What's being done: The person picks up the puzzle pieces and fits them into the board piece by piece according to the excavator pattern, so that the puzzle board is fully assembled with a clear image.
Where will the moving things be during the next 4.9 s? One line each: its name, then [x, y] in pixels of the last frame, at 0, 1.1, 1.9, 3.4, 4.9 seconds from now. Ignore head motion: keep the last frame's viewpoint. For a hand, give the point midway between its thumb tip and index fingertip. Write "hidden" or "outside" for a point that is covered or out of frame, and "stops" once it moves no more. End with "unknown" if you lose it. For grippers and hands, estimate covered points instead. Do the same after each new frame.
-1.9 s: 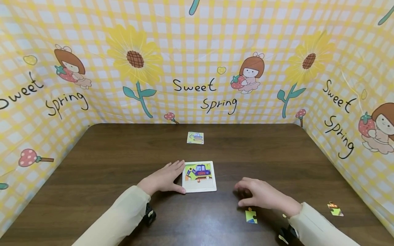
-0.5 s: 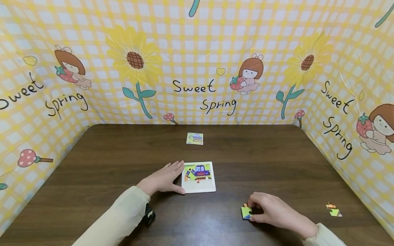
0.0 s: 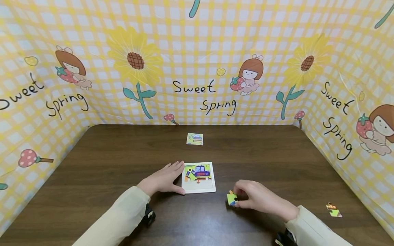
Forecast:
green puzzle piece with blue corner: [231, 200] [189, 185] stops
right hand: [228, 199] [188, 185] [186, 186] [203, 178] [282, 214]

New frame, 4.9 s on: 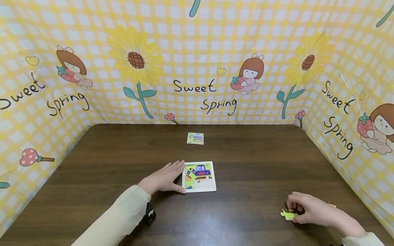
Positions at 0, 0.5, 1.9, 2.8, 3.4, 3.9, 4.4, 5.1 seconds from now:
lime green puzzle piece with red track: [289, 215] [264, 192] [198, 184] stops
right hand: [283, 213] [257, 192] [193, 186] [194, 186] [227, 173] [272, 170] [305, 186] [324, 207]

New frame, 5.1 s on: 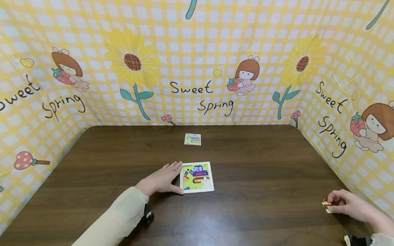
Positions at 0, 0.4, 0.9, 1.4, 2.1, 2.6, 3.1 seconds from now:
green puzzle piece with orange top: [328, 206] [327, 208] [328, 208] [327, 206] [286, 177] [248, 171] hidden
right hand: [319, 205] [320, 205] [320, 207] [319, 206] [279, 177] [242, 172] unknown

